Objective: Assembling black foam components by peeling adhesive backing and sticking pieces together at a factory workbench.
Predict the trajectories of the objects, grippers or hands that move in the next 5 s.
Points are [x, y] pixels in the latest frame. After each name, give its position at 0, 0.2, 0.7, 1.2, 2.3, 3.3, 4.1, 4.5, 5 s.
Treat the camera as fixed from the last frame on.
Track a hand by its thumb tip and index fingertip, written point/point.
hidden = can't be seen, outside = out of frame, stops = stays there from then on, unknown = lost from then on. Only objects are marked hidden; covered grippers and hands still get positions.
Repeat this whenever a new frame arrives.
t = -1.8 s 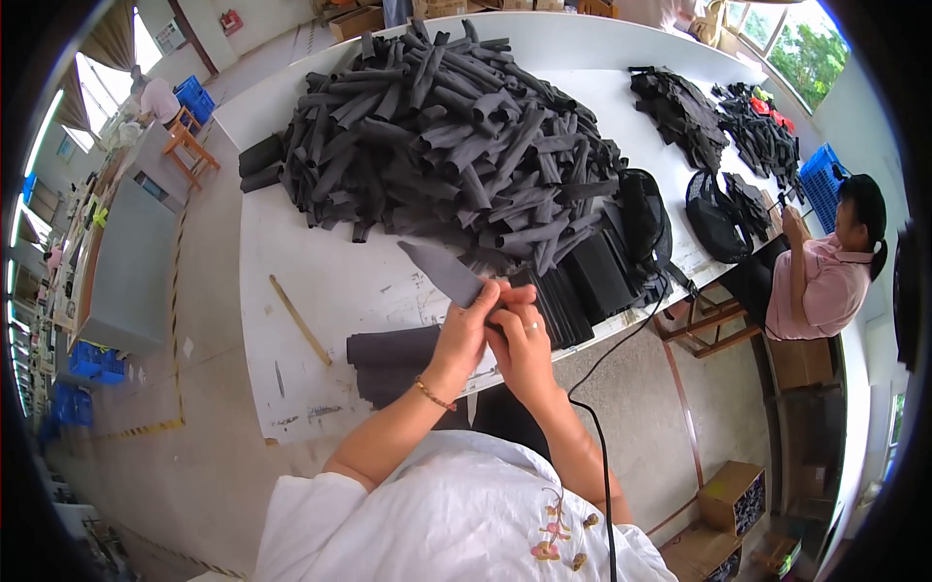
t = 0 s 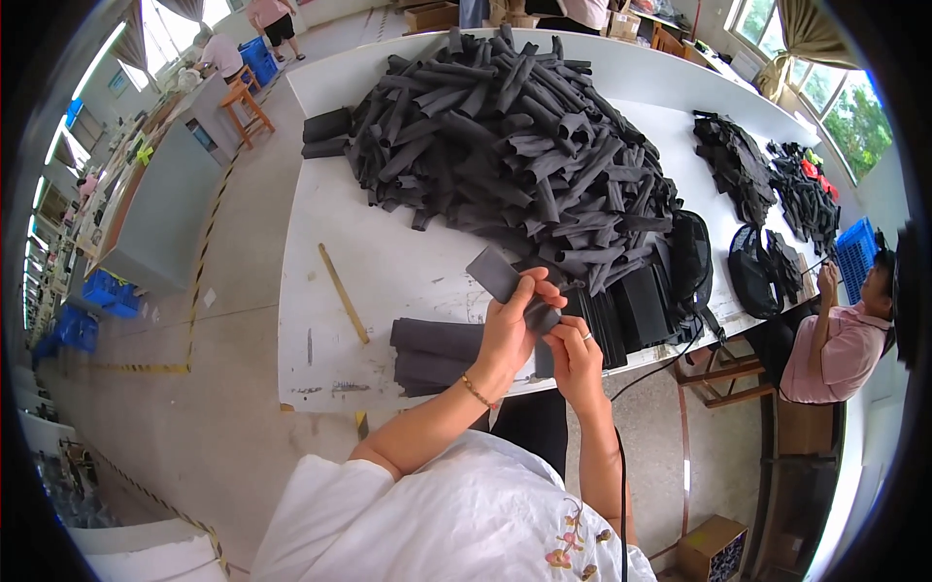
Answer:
gray fabric sleeve: [513, 288] [513, 290] [512, 287] [536, 299] [441, 338] [454, 333] [454, 333] hidden hidden
gray fabric sleeve: hidden hidden hidden hidden hidden hidden [443, 158] [515, 261] [542, 294]
flat black insert strip: [543, 356] [543, 356] [543, 356] [543, 356] [543, 356] [557, 328] [539, 314] [600, 320] [615, 326]
left hand: [526, 278]/[543, 273] [526, 276]/[543, 271] [514, 264]/[540, 258] [480, 247]/[495, 233] [404, 319]/[404, 311] [449, 142]/[449, 152] [452, 165]/[464, 165] [518, 265]/[524, 251] [516, 292]/[529, 283]
right hand: [550, 336]/[554, 330] [548, 335]/[553, 329] [553, 315]/[551, 312] [569, 324]/[578, 327] [483, 342]/[494, 329] [568, 360]/[583, 322] [528, 340]/[546, 333] [553, 322]/[574, 295] [569, 316]/[584, 311]

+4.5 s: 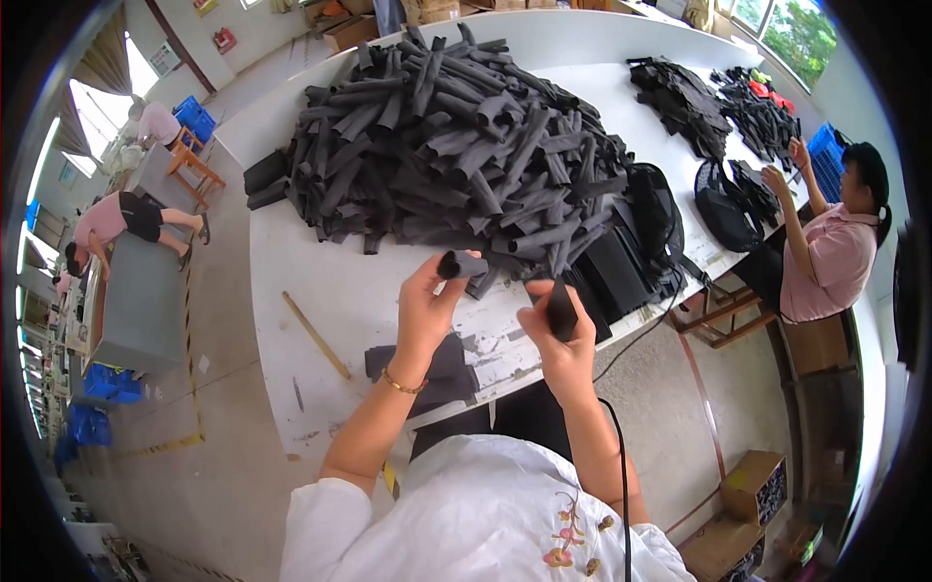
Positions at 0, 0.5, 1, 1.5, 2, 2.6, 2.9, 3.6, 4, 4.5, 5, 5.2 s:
gray fabric sleeve: [463, 266] [499, 293] [506, 297] [503, 298] [501, 299] [485, 305] [467, 300] [463, 318] [471, 314] [455, 312] [445, 285] [442, 287]
flat black insert strip: [561, 310] [579, 312] [561, 319] [551, 323] [541, 323] [512, 351] [499, 348] [531, 325] [523, 329] [511, 332] [528, 330] [514, 333]
left hand: [467, 269]/[470, 254] [473, 297]/[483, 285] [482, 302]/[493, 292] [476, 300]/[486, 291] [469, 298]/[480, 290] [469, 300]/[488, 306] [463, 292]/[478, 290] [470, 323]/[478, 314] [481, 321]/[484, 319] [461, 320]/[469, 315] [448, 278]/[461, 275] [449, 282]/[459, 277]
right hand: [516, 320]/[532, 286] [532, 310]/[547, 300] [528, 312]/[552, 303] [528, 315]/[537, 310] [512, 321]/[527, 309] [506, 344]/[515, 322] [491, 350]/[499, 326] [504, 342]/[534, 307] [499, 351]/[521, 311] [494, 357]/[509, 344] [522, 347]/[537, 320] [516, 345]/[522, 314]

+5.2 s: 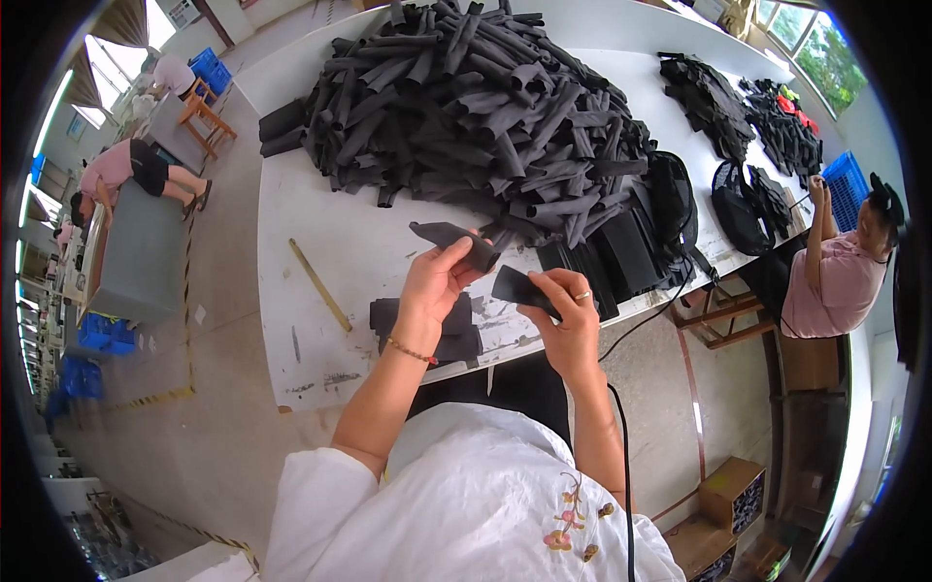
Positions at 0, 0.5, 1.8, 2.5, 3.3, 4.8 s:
gray fabric sleeve: [457, 243] [472, 249] [486, 252] [487, 248] [464, 241] [471, 266]
flat black insert strip: [529, 292] [528, 282] [537, 274] [536, 278] [514, 305] hidden
left hand: [465, 239]/[475, 236] [479, 243]/[490, 241] [503, 256]/[509, 248] [492, 250]/[506, 249] [492, 243]/[511, 246] [477, 250]/[496, 244]
right hand: [527, 308]/[537, 277] [537, 295]/[538, 278] [545, 286]/[546, 269] [553, 292]/[548, 275] [506, 318]/[519, 300] [517, 308]/[523, 301]

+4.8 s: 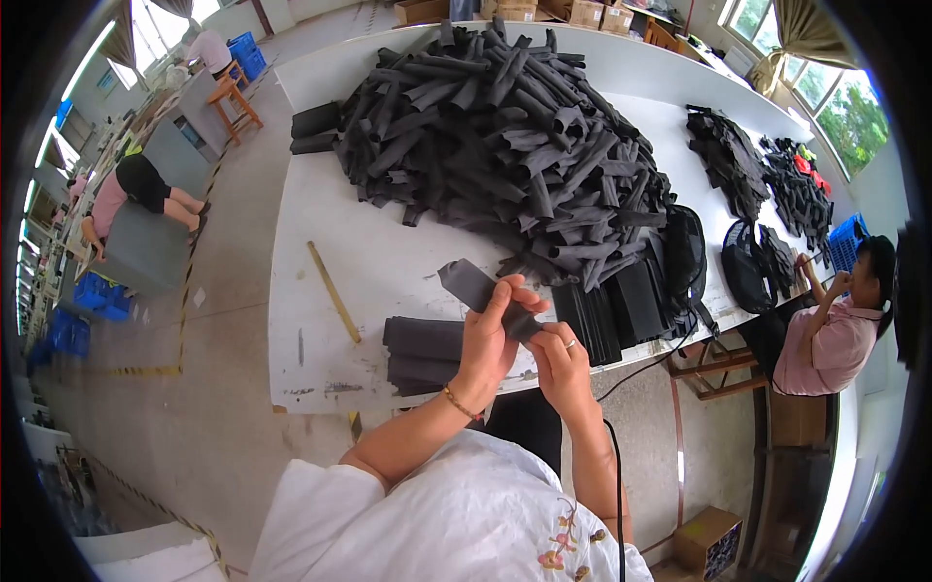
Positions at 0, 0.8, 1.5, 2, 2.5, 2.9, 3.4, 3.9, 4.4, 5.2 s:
gray fabric sleeve: [492, 298] [495, 298] [490, 289] [447, 255] [484, 283] [523, 288] [534, 321] [548, 366] stops
left hand: [501, 284]/[519, 281] [498, 274]/[514, 265] [473, 258]/[498, 246] [417, 221]/[440, 208] [455, 238]/[475, 229] [444, 256]/[463, 264] [514, 298]/[513, 298] [532, 326]/[530, 323] [534, 318]/[533, 321] [533, 347]/[530, 353]
right hand: [529, 344]/[537, 339] [532, 342]/[538, 340] [534, 325]/[542, 326] [569, 317]/[562, 306] [518, 330]/[530, 298] [569, 331]/[570, 319] [575, 338]/[576, 318] [559, 334]/[554, 329] [555, 336]/[548, 333] [561, 329]/[554, 328]

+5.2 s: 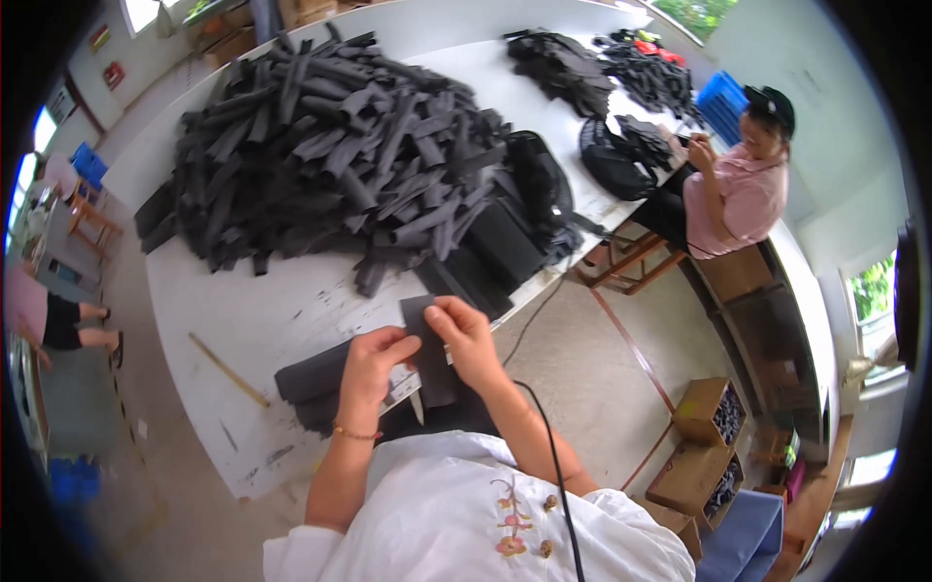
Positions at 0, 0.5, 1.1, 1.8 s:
gray fabric sleeve: [431, 351] [373, 335] [348, 390] hidden
stack of flat gray sleeves: [326, 387] [326, 387] [334, 379] [353, 379]
left hand: [415, 337]/[417, 343] [337, 328]/[340, 320] [331, 398]/[315, 404] [345, 400]/[306, 391]
right hand: [432, 309]/[427, 309] [411, 333]/[406, 329] [353, 373]/[352, 346] [344, 377]/[345, 344]

